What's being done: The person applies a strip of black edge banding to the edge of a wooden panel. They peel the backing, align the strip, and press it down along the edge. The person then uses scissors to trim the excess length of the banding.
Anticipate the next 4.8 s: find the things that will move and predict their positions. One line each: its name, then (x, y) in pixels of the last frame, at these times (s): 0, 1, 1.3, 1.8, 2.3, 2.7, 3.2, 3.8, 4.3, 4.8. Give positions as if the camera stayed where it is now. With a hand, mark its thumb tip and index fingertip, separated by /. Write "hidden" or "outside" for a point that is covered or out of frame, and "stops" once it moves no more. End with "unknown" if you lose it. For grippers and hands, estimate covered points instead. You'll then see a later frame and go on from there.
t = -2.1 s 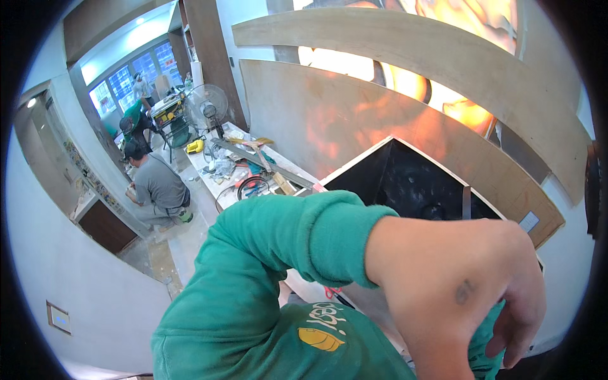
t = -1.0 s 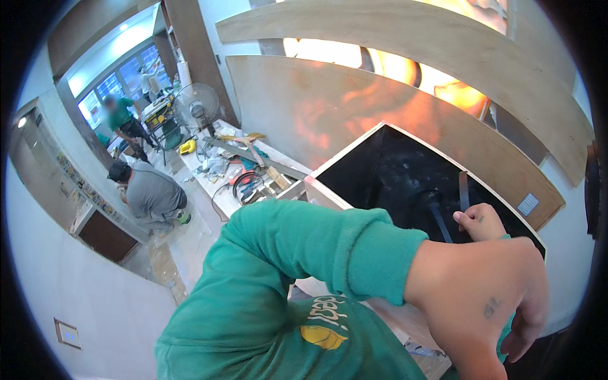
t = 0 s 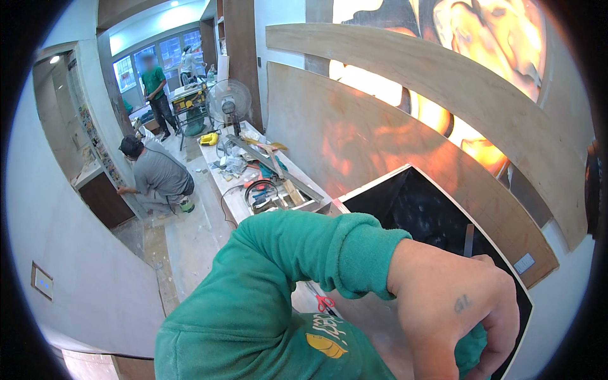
black edge banding strip: (468, 242) (483, 231) (482, 232) (475, 240) (483, 238) (461, 291) (457, 242) (451, 283) stops
left hand: outside (477, 202)/(479, 205) (477, 208)/(476, 216) (471, 212)/(463, 220) (470, 196)/(460, 213) (456, 171)/(450, 192) (458, 171)/(468, 189) (465, 226)/(483, 206) (473, 238)/(480, 228) (472, 222)/(470, 222)
right hand: (460, 262)/(465, 277) (468, 256)/(475, 253) (471, 254)/(475, 243) (466, 252)/(470, 241) (475, 243)/(478, 237) (475, 245)/(481, 235) (453, 265)/(454, 254) (459, 249)/(456, 244) (468, 244)/(460, 238) (464, 244)/(459, 242)

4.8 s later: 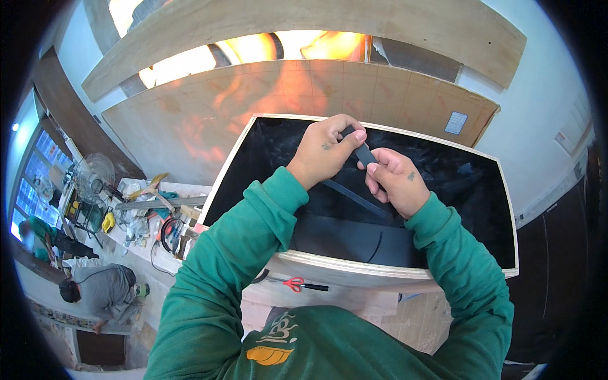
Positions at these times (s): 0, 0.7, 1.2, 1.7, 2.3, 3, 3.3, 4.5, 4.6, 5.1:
black edge banding strip: (382, 213) (406, 217) (368, 158) (463, 198) (480, 206) (371, 148) (372, 149) (494, 210) stops
left hand: (362, 135)/(361, 135) (350, 133)/(350, 97) (362, 145)/(359, 107) (361, 142)/(356, 109) (363, 141)/(357, 111) (365, 147)/(361, 113) (367, 146)/(362, 112) (361, 139)/(358, 115) stops
right hand: (369, 166)/(361, 167) (389, 146)/(370, 151) (368, 161)/(366, 173) (370, 155)/(360, 167) (372, 153)/(360, 164) (375, 152)/(364, 167) (373, 156)/(366, 165) (374, 157)/(371, 166) stops

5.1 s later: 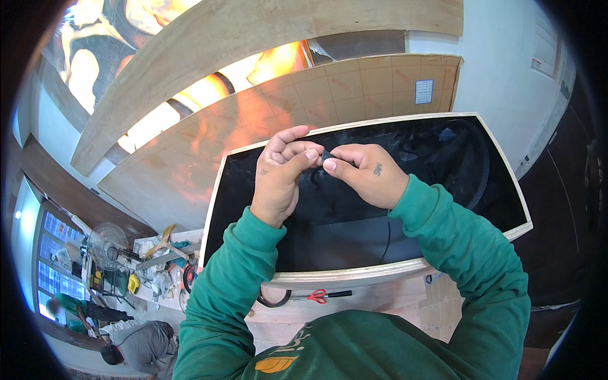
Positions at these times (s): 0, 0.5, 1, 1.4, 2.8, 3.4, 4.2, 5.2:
black edge banding strip: (483, 176) (466, 175) (480, 181) (473, 175) (489, 205) (480, 196) (490, 178) (467, 176)
left hand: (311, 151)/(304, 128) (311, 152)/(305, 129) (312, 152)/(306, 130) (314, 153)/(309, 131) (312, 152)/(307, 130) (307, 142)/(313, 147) (312, 152)/(304, 132) (313, 153)/(305, 134)
right hand: (326, 163)/(333, 174) (327, 161)/(335, 174) (329, 160)/(333, 170) (331, 161)/(334, 166) (334, 168)/(339, 157) (333, 178)/(344, 169) (327, 163)/(340, 175) (328, 160)/(334, 174)

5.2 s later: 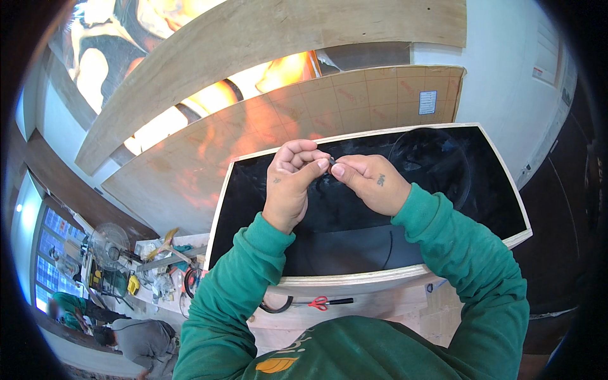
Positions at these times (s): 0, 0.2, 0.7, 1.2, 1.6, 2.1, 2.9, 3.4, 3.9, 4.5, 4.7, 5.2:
black edge banding strip: (467, 185) (464, 185) (494, 190) (492, 182) (346, 170) (363, 136) (388, 133) (355, 117) (329, 148) (333, 165) (334, 168) (349, 168)
left hand: (321, 162)/(313, 143) (321, 162)/(313, 143) (322, 163)/(314, 144) (326, 162)/(320, 146) (332, 163)/(335, 164) (335, 141)/(337, 150) (374, 181)/(374, 182) (335, 169)/(339, 175) (320, 179)/(326, 186) (327, 182)/(332, 189) (329, 184)/(333, 190) (335, 194)/(339, 200)
right hand: (335, 169)/(341, 182) (335, 168)/(347, 180) (336, 168)/(348, 177) (339, 171)/(346, 172) (338, 184)/(337, 171) (357, 144)/(351, 148) (394, 52)/(380, 55) (348, 122)/(342, 125) (312, 172)/(307, 161) (336, 142)/(335, 139) (342, 140)/(341, 134) (367, 125)/(367, 122)

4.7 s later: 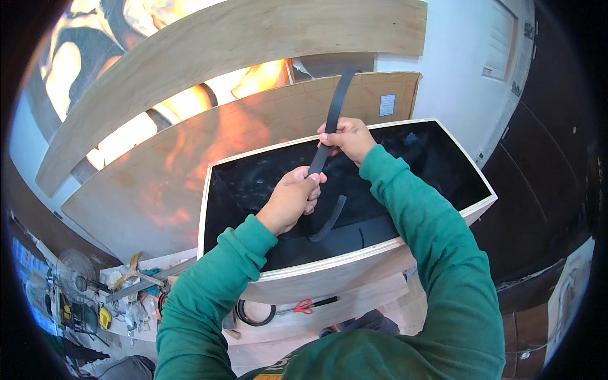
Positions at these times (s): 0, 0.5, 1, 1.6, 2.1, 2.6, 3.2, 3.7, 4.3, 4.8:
black edge banding strip: (319, 161) (332, 161) (335, 167) (342, 175) (341, 178) (339, 181) (335, 167) (336, 183) (328, 185) (320, 166)
left hand: (318, 174)/(322, 180) (327, 182)/(331, 188) (331, 189)/(335, 195) (333, 199)/(336, 205) (331, 199)/(334, 205) (329, 199)/(331, 206) (319, 191)/(311, 203) (321, 214)/(312, 219) (315, 213)/(304, 218) (319, 183)/(306, 194)
right hand: (322, 136)/(320, 132) (342, 124)/(342, 121) (356, 117)/(354, 112) (382, 110)/(381, 101) (395, 111)/(393, 98) (402, 110)/(399, 101) (420, 90)/(408, 91) (415, 88)/(401, 91) (406, 85)/(405, 97) (383, 98)/(388, 103)

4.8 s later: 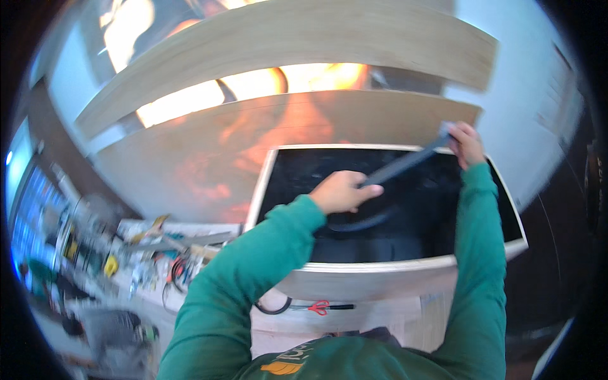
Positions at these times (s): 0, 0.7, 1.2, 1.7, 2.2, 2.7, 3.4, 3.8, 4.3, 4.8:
black edge banding strip: (382, 176) (396, 177) (382, 113) (365, 153) (345, 137) (324, 112) (318, 108) (332, 112) (315, 114) (348, 114)
left hand: (381, 192)/(365, 199) (389, 191)/(373, 193) (365, 140)/(362, 138) (391, 169)/(392, 159) (386, 171)/(387, 167) (384, 164)/(380, 158) (360, 146)/(359, 147) (368, 144)/(366, 143) (338, 126)/(339, 127) (379, 154)/(377, 149)
right hand: (451, 125)/(453, 131) (409, 171)/(408, 165) (418, 138)/(417, 140) (387, 177)/(390, 175) (383, 180)/(379, 176) (380, 170)/(381, 169) (393, 168)/(398, 174) (389, 160)/(393, 167) (396, 177)/(397, 179) (388, 158)/(392, 167)

